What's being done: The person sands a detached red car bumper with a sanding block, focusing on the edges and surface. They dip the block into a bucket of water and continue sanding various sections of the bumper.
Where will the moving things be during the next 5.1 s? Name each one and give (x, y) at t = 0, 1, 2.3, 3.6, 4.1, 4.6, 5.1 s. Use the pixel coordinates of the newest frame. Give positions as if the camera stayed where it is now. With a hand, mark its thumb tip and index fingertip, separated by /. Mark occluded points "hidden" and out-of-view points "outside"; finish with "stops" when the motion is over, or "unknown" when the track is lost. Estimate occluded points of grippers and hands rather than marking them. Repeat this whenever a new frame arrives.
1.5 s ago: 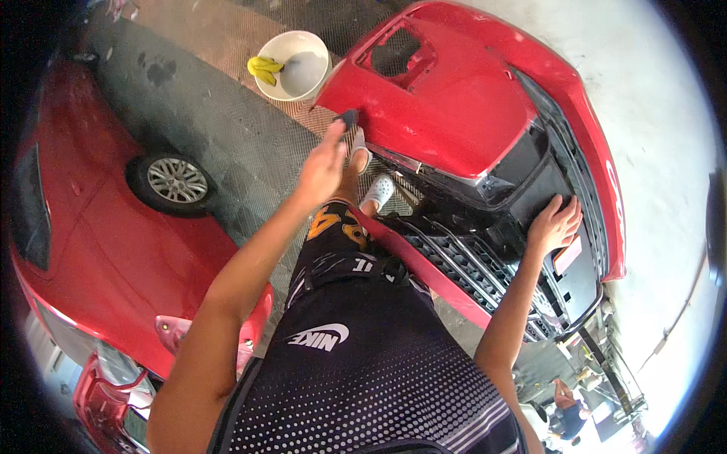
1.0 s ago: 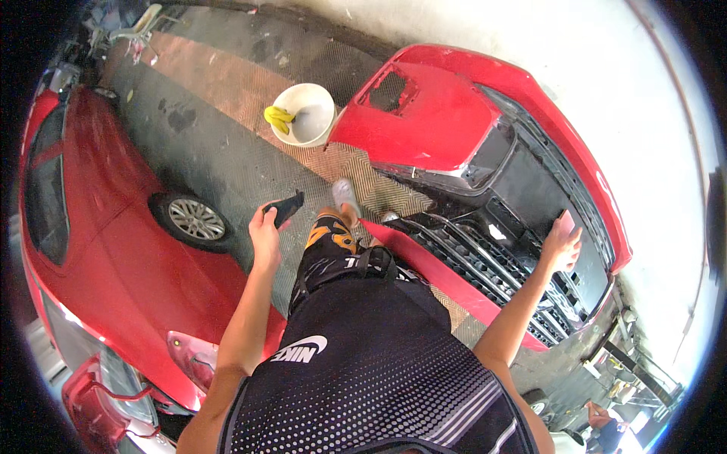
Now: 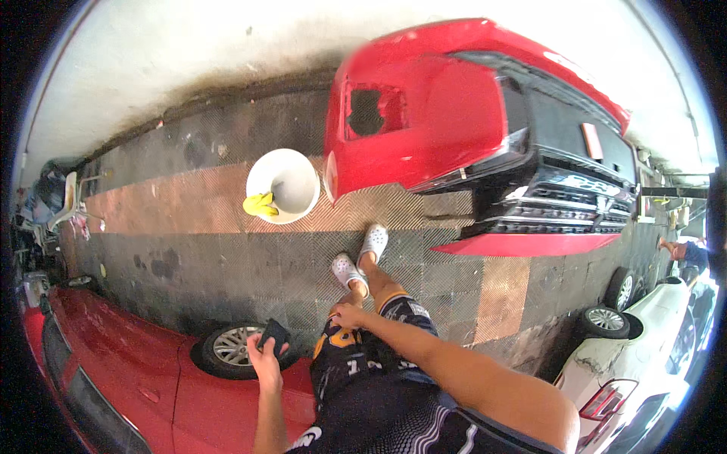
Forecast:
pink and blue sanding block: (592, 141) (592, 141) (480, 75) (459, 97) (366, 72) (372, 68) (407, 52)
dark folded sandpaper: (273, 337) (439, 219) (411, 229) (421, 214) stops
left hand: (270, 338)/(263, 333) (442, 216)/(441, 208) (469, 72)/(483, 72) (442, 91)/(467, 98) (356, 76)/(373, 75) (368, 77)/(374, 61) (399, 61)/(406, 56)
right hand: (330, 321)/(336, 314) (443, 226)/(429, 218) (450, 198)/(430, 198) (460, 192)/(432, 193) (466, 188)/(432, 190) (469, 193)/(440, 193) (465, 194)/(436, 195)

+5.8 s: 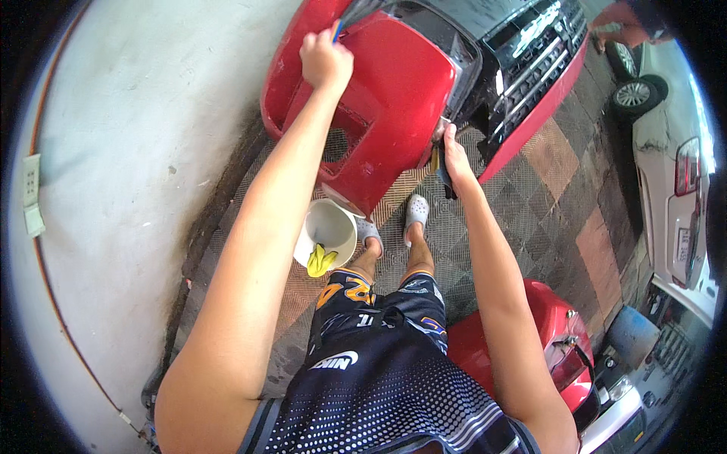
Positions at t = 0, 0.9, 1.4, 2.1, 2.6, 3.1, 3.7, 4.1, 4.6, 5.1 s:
pink and blue sanding block: (336, 31) (453, 102) (378, 176) (329, 209) (370, 170) (353, 201) (275, 258) (293, 231) (298, 253) (328, 314)
dark folded sandpaper: (441, 167) (442, 168) (439, 172) (437, 170) (443, 169) (448, 171) (447, 206) (457, 302) (489, 257) (505, 215)
left hand: (335, 43)/(331, 33) (438, 105)/(459, 100) (366, 181)/(376, 176) (325, 210)/(341, 201) (351, 181)/(371, 159) (344, 209)/(354, 197) (276, 259)/(283, 256) (287, 239)/(289, 228) (295, 263)/(297, 253) (334, 303)/(335, 290)
right hand: (452, 123)/(434, 138) (454, 125)/(430, 139) (452, 126)/(429, 140) (453, 125)/(433, 139) (458, 125)/(436, 138) (454, 121)/(428, 142) (457, 196)/(451, 202) (463, 285)/(460, 289) (496, 237)/(495, 241) (518, 194)/(518, 199)

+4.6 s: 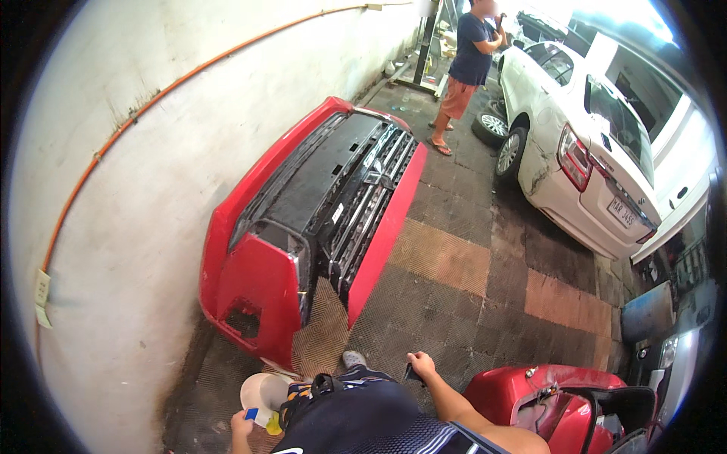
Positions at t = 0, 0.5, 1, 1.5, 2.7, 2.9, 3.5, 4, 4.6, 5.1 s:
pink and blue sanding block: (251, 414) outside outside (219, 361) (207, 309) (239, 288) (232, 268) (214, 267) (207, 305) (293, 311)
dark folded sandpaper: (412, 372) (413, 335) (403, 335) (360, 328) (338, 309) stops
left hand: (251, 421)/(250, 414) (291, 447)/(289, 437) outside (225, 368)/(216, 364) (213, 312)/(207, 309) (243, 302)/(238, 290) (238, 282)/(233, 269) (223, 272)/(219, 268) (216, 305)/(214, 307) (292, 321)/(293, 308)
right hand: (408, 355)/(413, 358) (415, 313)/(420, 316) (383, 335)/(388, 338) (332, 316)/(342, 318) (315, 277)/(327, 293) (313, 276)/(326, 294) (313, 274)/(325, 293) (313, 277)/(331, 293) (313, 280)/(332, 296) (320, 279)/(334, 298)

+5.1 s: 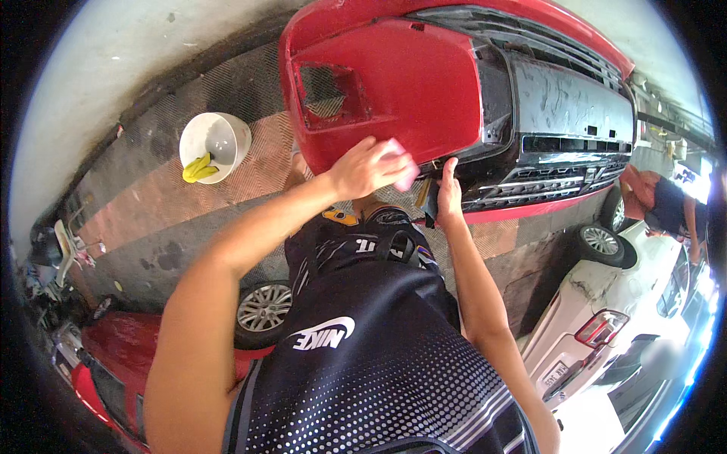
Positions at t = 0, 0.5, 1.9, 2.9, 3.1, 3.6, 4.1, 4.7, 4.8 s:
pink and blue sanding block: (401, 168) (452, 145) (282, 153) (356, 30) (447, 91) (276, 166) (309, 56) (379, 65) (299, 46)
dark folded sandpaper: (428, 197) (436, 202) (443, 205) (437, 201) (437, 203) (440, 204) stops
left hand: (387, 175)/(406, 166) (443, 165)/(460, 158) (279, 156)/(286, 148) (352, 43)/(365, 28) (424, 98)/(444, 90) (278, 167)/(282, 164) (308, 67)/(300, 65) (357, 77)/(363, 70) (306, 57)/(303, 53)
right hand: (453, 160)/(431, 173) (469, 162)/(431, 181) (482, 171)/(445, 189) (470, 166)/(437, 182) (471, 165)/(435, 183) (479, 168)/(442, 185) (477, 170)/(451, 172) stops

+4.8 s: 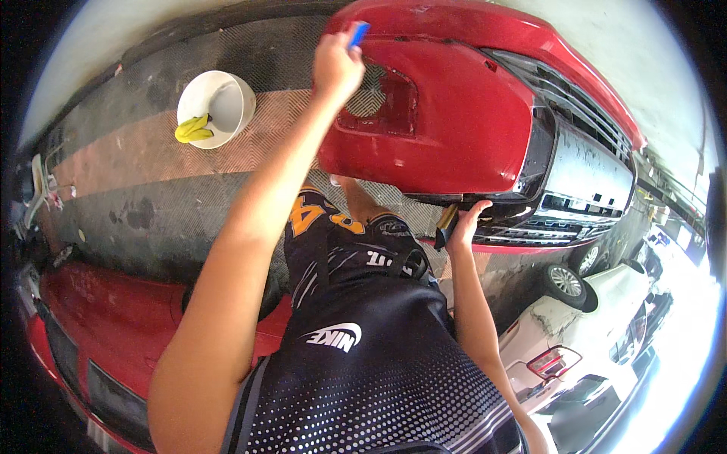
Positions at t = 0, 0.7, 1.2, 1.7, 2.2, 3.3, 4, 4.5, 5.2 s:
pink and blue sanding block: (358, 35) (370, 134) (486, 166) (268, 141) (511, 182) (238, 210) (565, 116) (553, 111) (557, 114)
dark folded sandpaper: (446, 225) (443, 223) (444, 226) (437, 222) (441, 221) (442, 228) (547, 257) (550, 252) (556, 244)
left hand: (362, 49)/(360, 44) (362, 122)/(382, 124) (469, 161)/(487, 162) (269, 147)/(277, 136) (499, 181)/(513, 181) (240, 209)/(239, 205) (586, 116)/(586, 100) (568, 114)/(565, 95) (573, 118)/(567, 97)
right hand: (489, 204)/(454, 198) (487, 201)/(457, 198) (487, 201)/(449, 201) (480, 199)/(440, 202) (479, 194)/(453, 188) (471, 207)/(455, 202) (571, 255)/(554, 244) (571, 246)/(562, 235) (578, 238)/(566, 227)

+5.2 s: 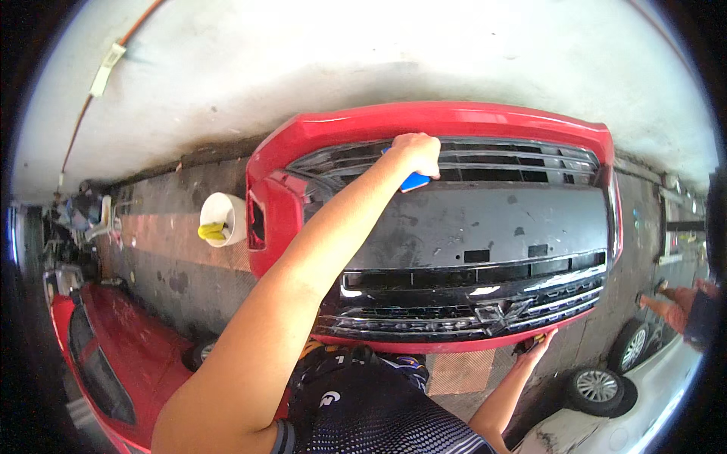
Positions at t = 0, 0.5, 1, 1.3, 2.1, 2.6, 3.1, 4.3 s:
pink and blue sanding block: (413, 178) (255, 297) (258, 369) (216, 386) (188, 345) (170, 283) (199, 281) (272, 289)
dark folded sandpaper: (529, 344) (523, 344) (440, 375) (266, 357) (186, 311) (168, 246) (223, 261) (241, 213)
red car bumper with black grille: (449, 225) (445, 227) (405, 230) stops
left hand: (434, 173)/(427, 153) (262, 256)/(262, 246) (285, 359)/(284, 340) (235, 382)/(232, 367) (182, 319)/(180, 320) (168, 256)/(165, 261) (216, 265)/(216, 262) (243, 206)/(246, 204)
right hand: (558, 330)/(546, 320) (553, 340)/(543, 329) (479, 378)/(458, 366) (285, 341)/(272, 353) (268, 336)/(285, 340) (156, 304)/(167, 280) (191, 285)/(201, 276) (272, 273)/(274, 271)

